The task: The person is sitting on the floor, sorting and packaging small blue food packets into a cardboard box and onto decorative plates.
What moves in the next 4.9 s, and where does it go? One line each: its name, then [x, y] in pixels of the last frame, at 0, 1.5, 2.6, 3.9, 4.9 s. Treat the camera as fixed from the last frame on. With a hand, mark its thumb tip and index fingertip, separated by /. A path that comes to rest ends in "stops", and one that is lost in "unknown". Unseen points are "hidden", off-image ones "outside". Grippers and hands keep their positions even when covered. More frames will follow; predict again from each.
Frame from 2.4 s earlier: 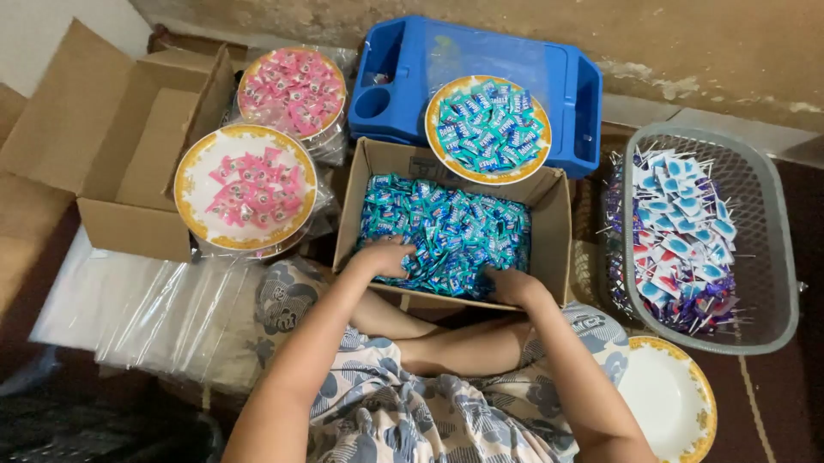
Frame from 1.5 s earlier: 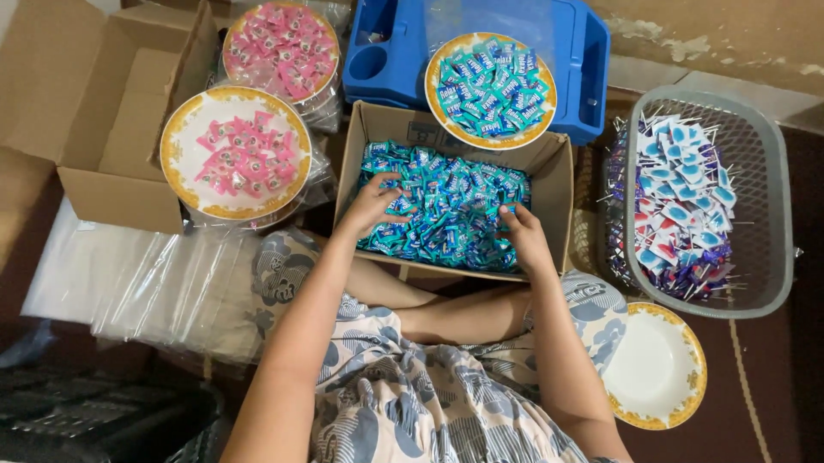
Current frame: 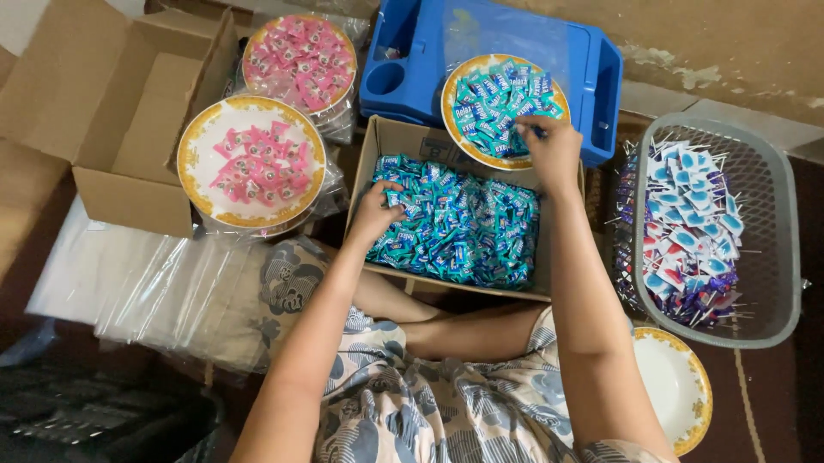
left hand: [400, 208]/[399, 187] [462, 124]/[455, 121] [423, 234]/[425, 224] [409, 189]/[409, 182] [493, 137]/[500, 127]
right hand: [518, 129]/[515, 121] [469, 269]/[473, 258] [514, 212]/[511, 214] [556, 153]/[563, 143] [503, 232]/[503, 226]

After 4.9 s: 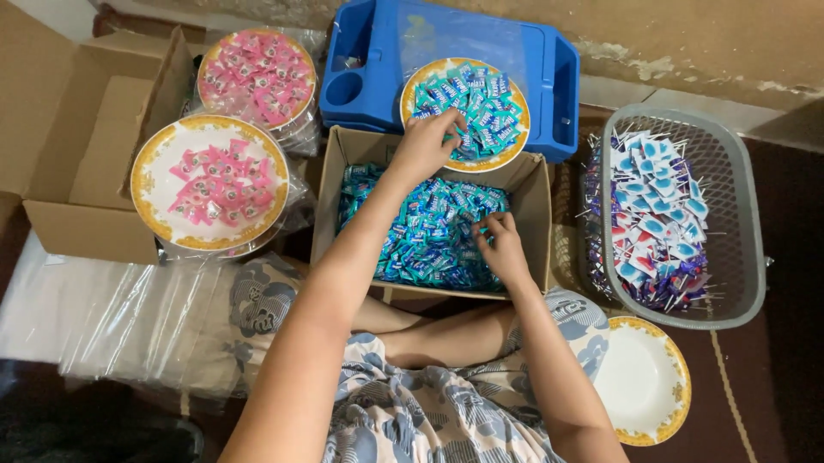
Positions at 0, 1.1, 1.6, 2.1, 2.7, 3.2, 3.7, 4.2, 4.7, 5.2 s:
clear plastic bag: [462, 48] [462, 48] [453, 41] [440, 49] [410, 64] [407, 64] [411, 60] [410, 58] [413, 60] [424, 63]
left hand: [458, 141]/[463, 130] [405, 92]/[394, 74] [399, 80]/[397, 73] [396, 112]/[397, 109] [406, 141]/[408, 152] [413, 154]/[415, 164] [405, 143]/[408, 159] [406, 148]/[408, 160] [414, 152]/[417, 159] [423, 168]/[428, 173]
right hand: [477, 233]/[477, 227] [525, 157]/[529, 151] [502, 149]/[529, 139] [489, 158]/[522, 150] [483, 173]/[520, 163] [483, 167]/[513, 161] [479, 150]/[517, 143] [497, 135]/[499, 145] [481, 150]/[512, 138] [465, 149]/[509, 151]

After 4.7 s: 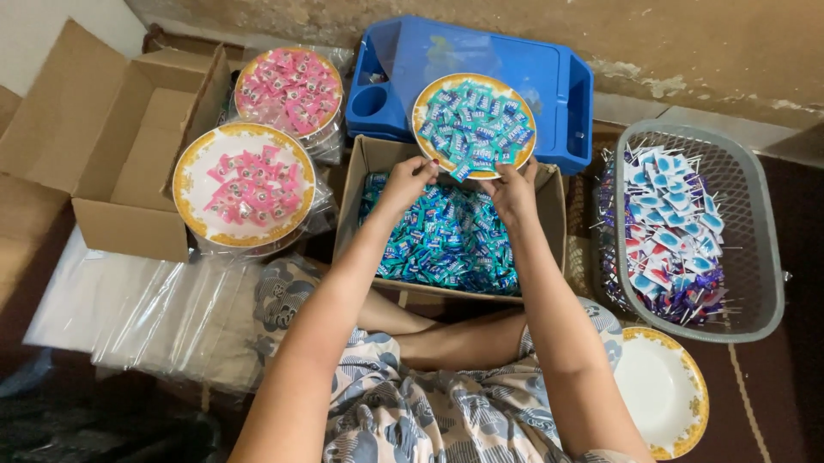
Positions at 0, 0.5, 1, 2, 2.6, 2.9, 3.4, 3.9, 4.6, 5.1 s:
gold-rimmed plate of blue candies: [474, 126] [479, 121] [472, 128] [490, 135] [487, 118] [484, 113] [484, 113] [484, 113] [493, 135] [492, 147]
clear plastic bag: [438, 77] [448, 80] [447, 79] [485, 155] [472, 167] [473, 167] [473, 168] [475, 164] [484, 167] [491, 157]
left hand: [435, 162]/[438, 169] [444, 178]/[448, 183] [434, 172]/[435, 174] [426, 175]/[423, 179] [403, 210]/[395, 208] [404, 203]/[397, 208] [406, 164]/[404, 162] [424, 144]/[419, 144] [426, 175]/[419, 169] [417, 168]/[420, 171]
right hand: [499, 162]/[529, 152] [484, 160]/[526, 164] [497, 164]/[526, 152] [479, 172]/[509, 171] [480, 158]/[509, 146] [475, 173]/[485, 168] [578, 232]/[570, 211] [536, 171]/[534, 175] [544, 189]/[545, 199] [541, 202]/[542, 210]

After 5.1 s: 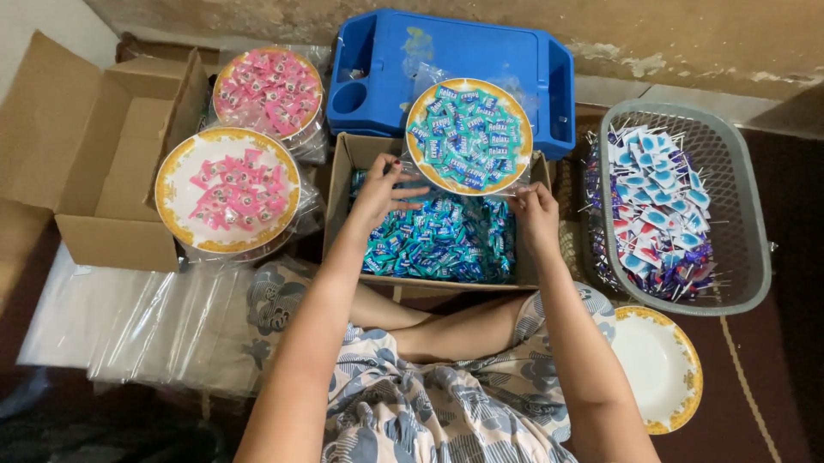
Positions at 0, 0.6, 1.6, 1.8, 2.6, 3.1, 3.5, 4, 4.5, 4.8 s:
gold-rimmed plate of blue candies: [469, 136] [474, 140] [278, 202] [251, 227] [249, 157] [229, 181] [216, 174] [213, 166] stops
clear plastic bag: [469, 147] [470, 147] [285, 206] [256, 226] [251, 159] [233, 181] [220, 175] [216, 167] stops
left hand: [396, 162]/[400, 165] [423, 147]/[423, 151] [262, 259]/[250, 250] [238, 284]/[228, 272] [188, 206]/[182, 203] [171, 212]/[128, 199] [149, 202]/[126, 183] [148, 193]/[125, 174] [141, 198]/[107, 192] [242, 181]/[223, 173]
right hand: [522, 189]/[523, 196] [513, 194]/[520, 202] [373, 221]/[355, 234] [320, 232]/[316, 219] [299, 166]/[305, 152] [276, 180]/[275, 146] [239, 159]/[242, 128] [234, 147]/[228, 121] [297, 161]/[297, 127] [447, 188]/[452, 164]

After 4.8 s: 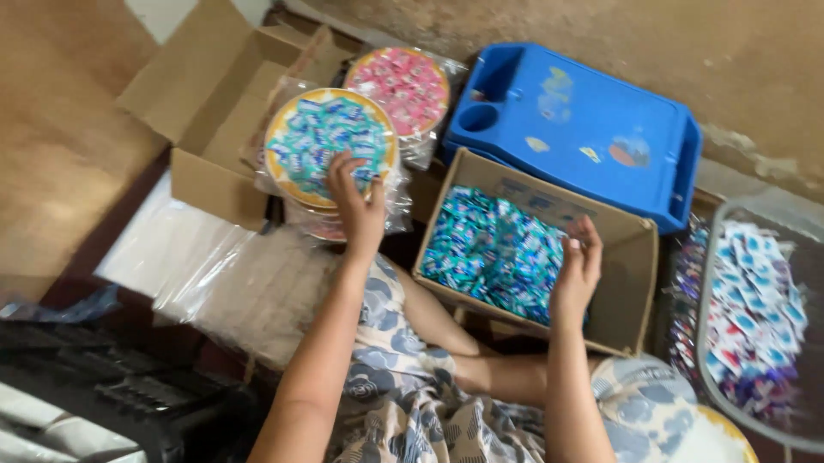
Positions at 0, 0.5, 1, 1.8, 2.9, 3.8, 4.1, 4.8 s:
white gold-rimmed plate: [715, 442] [715, 442] outside outside [582, 160] stops
clear plastic bag: hidden hidden hidden hidden hidden [266, 294] [266, 298] [275, 240]
left hand: [376, 177]/[365, 165] [648, 309]/[664, 296] [716, 436]/[701, 408] [805, 444]/[772, 428] [547, 194]/[537, 183] [287, 331]/[260, 310] [237, 318]/[243, 312] [290, 266]/[281, 250]
right hand: [573, 242]/[585, 219] [775, 444]/[796, 443] outside outside [600, 219]/[608, 216] [288, 264]/[280, 258] [290, 254]/[289, 248] [383, 247]/[373, 189]

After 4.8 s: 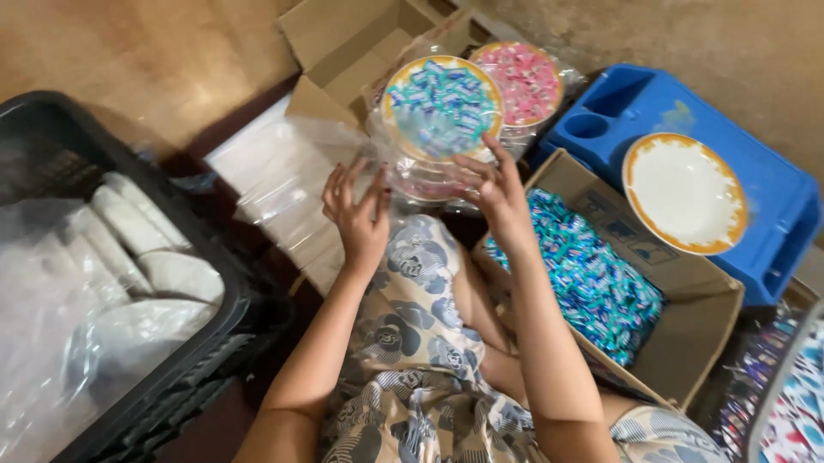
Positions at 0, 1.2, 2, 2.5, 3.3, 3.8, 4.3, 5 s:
white gold-rimmed plate: [685, 193] [685, 193] [623, 289] [620, 282] [633, 268] [663, 225] [693, 206] [692, 206]
clear plastic bag: [380, 161] [670, 151] [670, 144] [687, 154] [688, 154] [711, 147] [733, 148] [733, 148]
left hand: [387, 187]/[385, 168] [609, 198]/[605, 185] [625, 183]/[619, 178] [638, 190]/[622, 188] [638, 209]/[627, 189] [641, 168]/[625, 147] [643, 163]/[635, 143] [539, 302]/[556, 263]
right hand: [486, 186]/[488, 138] [718, 257]/[762, 239] [679, 312]/[670, 297] [672, 315]/[667, 298] [682, 307]/[695, 279] [693, 266]/[709, 254] [731, 243]/[726, 247] [583, 308]/[598, 281]

